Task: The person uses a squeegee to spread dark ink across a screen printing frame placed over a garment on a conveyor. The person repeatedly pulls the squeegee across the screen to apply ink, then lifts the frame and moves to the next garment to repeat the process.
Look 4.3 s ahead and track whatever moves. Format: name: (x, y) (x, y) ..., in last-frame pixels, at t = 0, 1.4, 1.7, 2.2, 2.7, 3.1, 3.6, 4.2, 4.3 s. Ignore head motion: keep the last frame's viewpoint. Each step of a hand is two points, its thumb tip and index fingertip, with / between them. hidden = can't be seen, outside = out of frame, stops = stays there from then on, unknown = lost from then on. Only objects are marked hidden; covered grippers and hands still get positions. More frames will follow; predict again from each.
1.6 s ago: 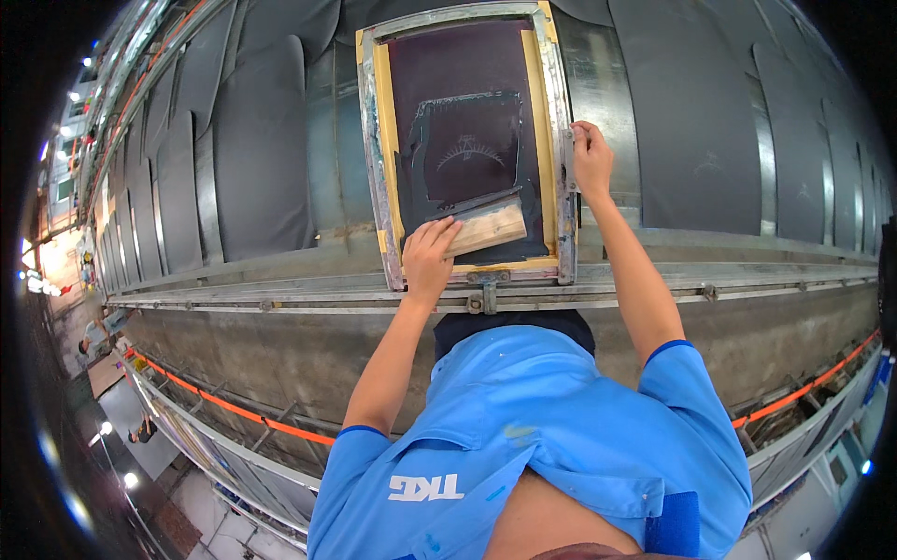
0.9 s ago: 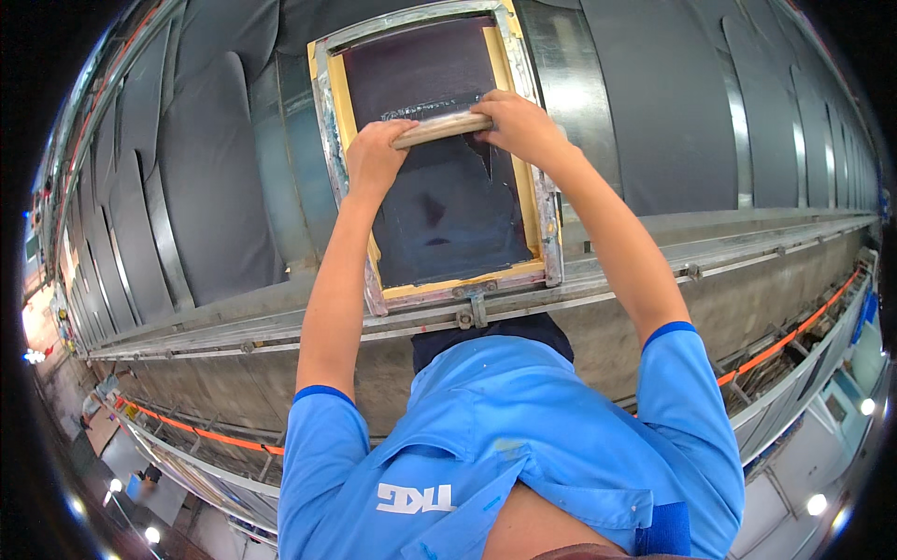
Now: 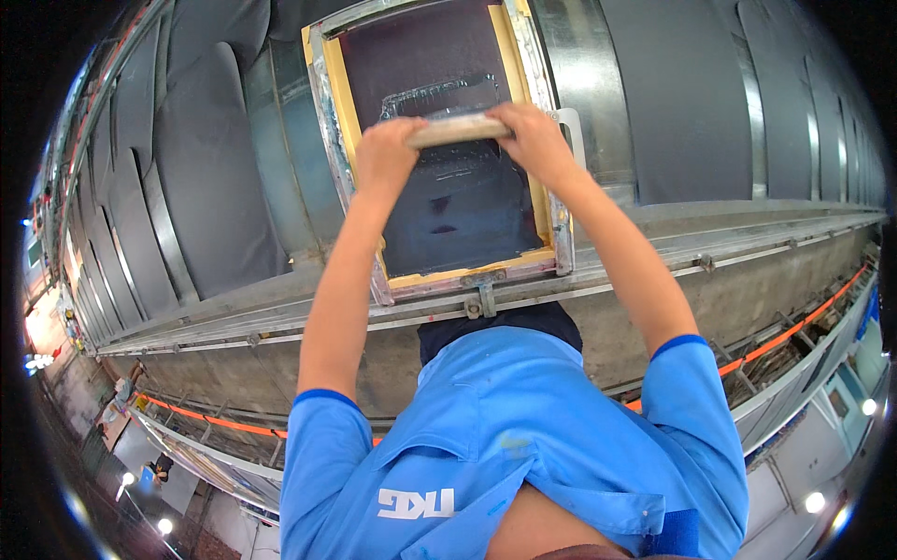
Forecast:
wooden-handled squeegee: (458, 130) (490, 231) (461, 235) (461, 172) (458, 140) (466, 223) (469, 227) (259, 278) (258, 279)
metal screen printing frame with yellow tape: (442, 143) (437, 162) (425, 175) (437, 166) (437, 166) (437, 166) (428, 175) (206, 244) (205, 243)
left hand: (411, 145)/(424, 124) (458, 240)/(469, 218) (426, 258)/(435, 229) (415, 189)/(431, 167) (413, 154)/(430, 129) (425, 237)/(439, 212) (433, 251)/(442, 220) (248, 295)/(243, 277) (245, 296)/(239, 278)
right hand: (501, 139)/(491, 117) (593, 94)/(594, 91) (568, 95)/(568, 92) (546, 117)/(555, 90) (502, 151)/(490, 121) (505, 238)/(503, 202) (572, 87)/(571, 80) (295, 169)/(301, 161) (288, 172)/(294, 165)

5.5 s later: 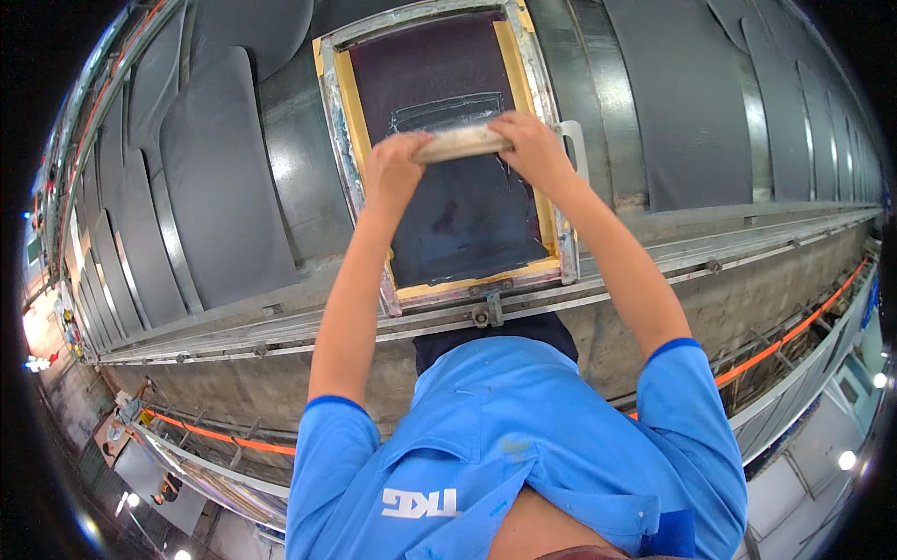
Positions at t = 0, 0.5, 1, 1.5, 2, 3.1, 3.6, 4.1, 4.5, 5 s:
wooden-handled squeegee: (458, 143) (458, 140) (467, 211) (470, 226) (312, 269) (240, 225) (250, 274) (236, 209) (258, 284) (251, 293)
metal screen printing frame with yellow tape: (448, 154) (448, 154) (448, 154) (448, 151) (276, 209) (226, 233) (226, 233) (226, 233) (226, 233) (219, 237)
left hand: (419, 159)/(429, 134) (410, 152)/(424, 134) (424, 227)/(435, 205) (433, 249)/(444, 225) (296, 294)/(290, 273) (225, 242)/(221, 226) (235, 286)/(234, 270) (222, 224)/(221, 210) (243, 293)/(240, 280) (241, 306)/(233, 291)
right hand: (502, 151)/(492, 124) (509, 145)/(499, 121) (512, 224)/(505, 197) (565, 111)/(565, 101) (372, 142)/(376, 135) (244, 229)/(241, 203) (278, 282)/(261, 263) (260, 209)/(252, 195) (278, 291)/(272, 265) (273, 179)/(280, 170)

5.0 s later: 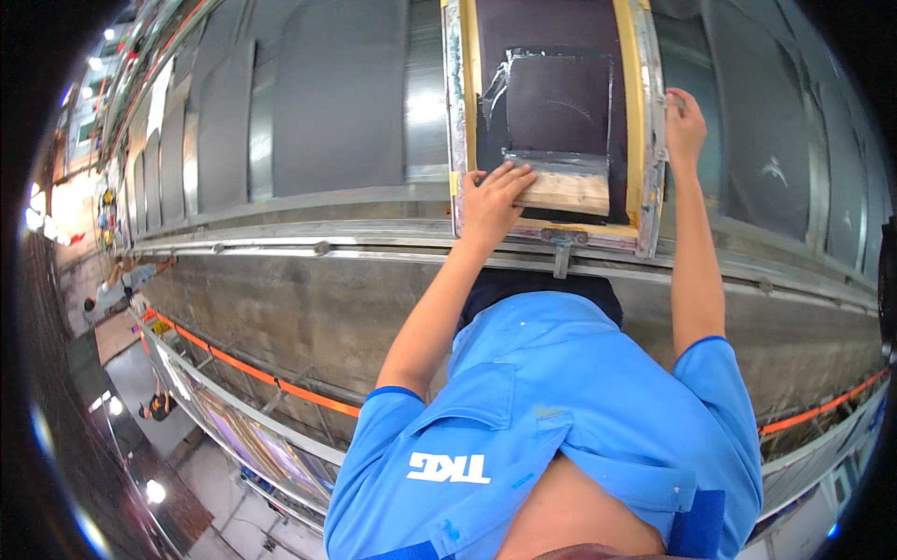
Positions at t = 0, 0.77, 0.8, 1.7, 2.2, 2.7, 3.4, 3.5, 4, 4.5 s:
wooden-handled squeegee: (559, 189) (346, 192) (347, 196) (348, 140) (349, 91) (345, 182) (316, 191) (290, 194) (240, 206) (245, 224)
metal screen printing frame with yellow tape: (552, 105) (335, 117) (336, 118) (330, 120) (330, 120) (330, 120) (302, 128) (272, 137) (226, 157) (234, 160)
left hand: (515, 202)/(532, 176) (324, 215)/(325, 192) (324, 219)/(324, 195) (327, 150)/(331, 133) (324, 100)/(330, 85) (321, 191)/(327, 171) (301, 207)/(298, 185) (276, 211)/(274, 190) (226, 221)/(225, 204) (229, 236)/(229, 221)
right hand: (668, 97)/(667, 93) (425, 93)/(428, 89) (426, 93)/(429, 89) (373, 150)/(368, 128) (377, 95)/(375, 77) (364, 201)/(367, 175) (378, 81)/(387, 78) (336, 95)/(344, 91) (256, 136)/(260, 132) (273, 131)/(278, 124)

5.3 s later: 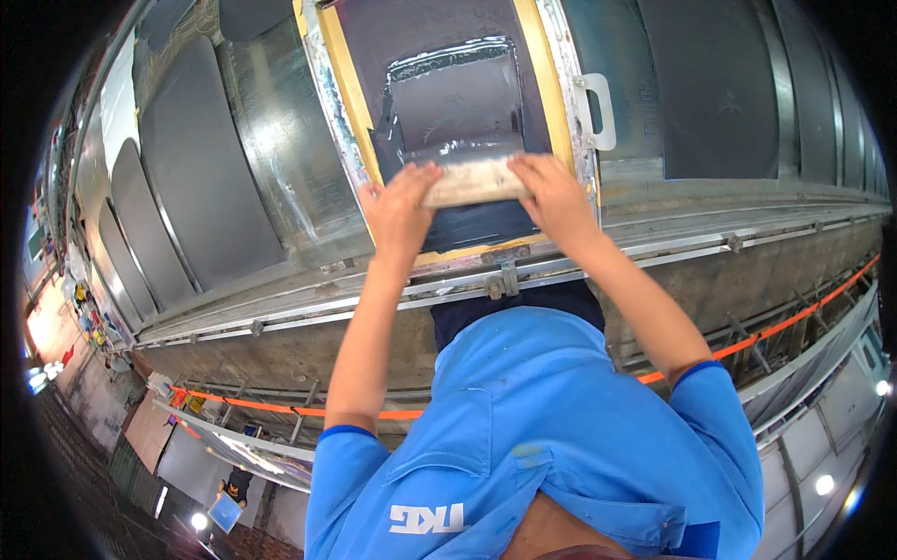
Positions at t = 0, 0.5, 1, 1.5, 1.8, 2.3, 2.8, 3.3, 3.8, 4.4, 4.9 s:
wooden-handled squeegee: (472, 182) (462, 67) (482, 190) (445, 214) (317, 250) (249, 273) (256, 275) (222, 210) (209, 196) (248, 267) (244, 275)
metal screen printing frame with yellow tape: (451, 112) (451, 112) (451, 112) (406, 120) (270, 182) (211, 227) (223, 220) (210, 221) stops
left hand: (415, 199)/(438, 172) (411, 88)/(422, 60) (435, 215)/(447, 187) (409, 242)/(411, 212) (299, 272)/(291, 250) (241, 293)/(230, 279) (242, 289)/(236, 273) (214, 221)/(209, 206) (202, 209)/(196, 194) (233, 277)/(231, 265) (236, 287)/(228, 273)
right hand: (525, 196)/(512, 164) (518, 76)/(505, 52) (560, 145)/(567, 113) (553, 53)/(555, 45) (365, 99)/(374, 88) (255, 169)/(260, 160) (270, 163)/(281, 147) (244, 213)/(227, 196) (231, 192)/(215, 179) (264, 283)/(258, 251) (266, 145)/(277, 132)

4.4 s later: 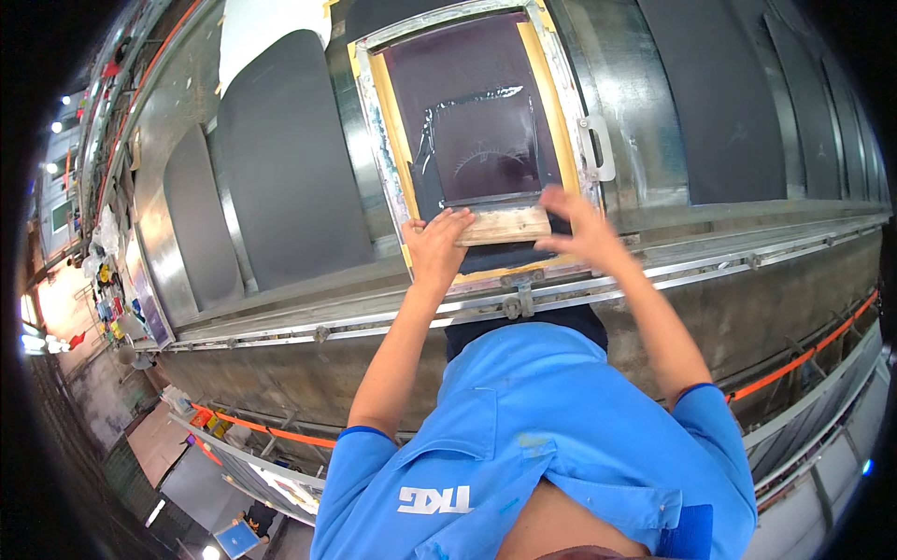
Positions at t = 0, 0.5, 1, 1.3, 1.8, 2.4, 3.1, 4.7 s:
wooden-handled squeegee: (498, 225) (494, 233) (338, 268) (334, 281) (314, 217) (320, 252) (328, 263) (244, 318)
metal screen printing frame with yellow tape: (475, 147) (472, 155) (308, 204) (307, 211) (303, 210) (303, 210) (303, 210) (213, 261)
left hand: (457, 238)/(471, 219) (456, 254)/(466, 227) (316, 289)/(313, 267) (311, 300)/(310, 278) (291, 236)/(290, 216) (302, 264)/(303, 245) (309, 274)/(310, 259) (237, 324)/(232, 312)
right hand: (542, 243)/(545, 202) (591, 95)/(594, 90) (381, 157)/(391, 151) (378, 162)/(386, 156) (323, 193)/(332, 164) (351, 259)/(334, 241) (361, 273)/(345, 252) (249, 223)/(259, 214)

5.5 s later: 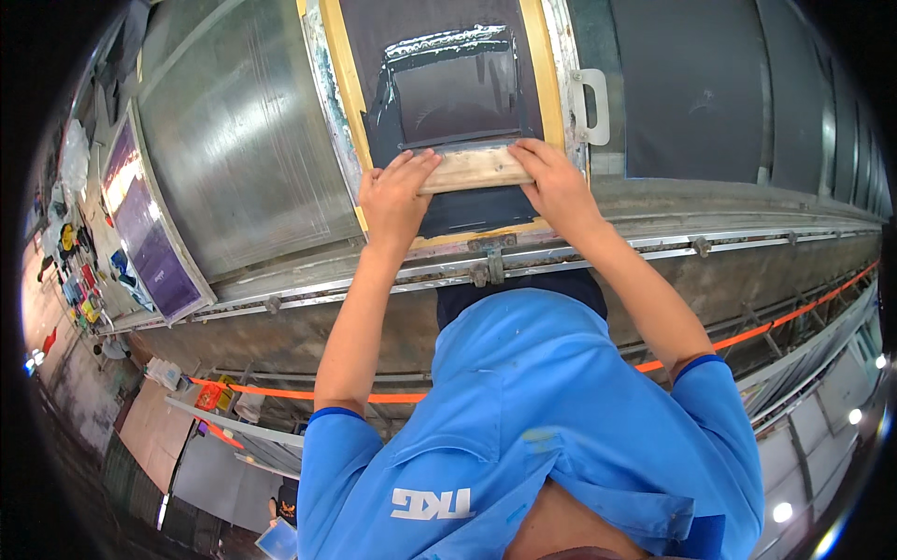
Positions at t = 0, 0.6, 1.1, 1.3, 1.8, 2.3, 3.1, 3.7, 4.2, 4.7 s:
wooden-handled squeegee: (472, 168) (463, 83) (469, 178) (474, 186) (452, 183) (420, 199) (402, 199) (443, 175) (364, 138) (488, 186)
metal screen printing frame with yellow tape: (448, 95) (448, 95) (448, 95) (448, 95) (495, 85) (478, 83) (458, 83) (486, 87) (442, 89) (453, 93)
left hand: (420, 182)/(437, 157) (412, 98)/(421, 69) (416, 196)/(434, 169) (422, 204)/(441, 173) (411, 204)/(429, 167) (398, 211)/(408, 176) (390, 207)/(394, 174) (415, 211)/(424, 173) (392, 162)/(364, 157) (452, 209)/(474, 174)
right hand: (527, 182)/(511, 149) (516, 95)/(509, 70) (523, 195)/(513, 164) (540, 206)/(541, 167) (712, 206)/(716, 196) (704, 210)/(709, 215) (700, 217)/(708, 219) (681, 182)/(685, 179) (541, 60)/(552, 41) (575, 42)/(577, 34)

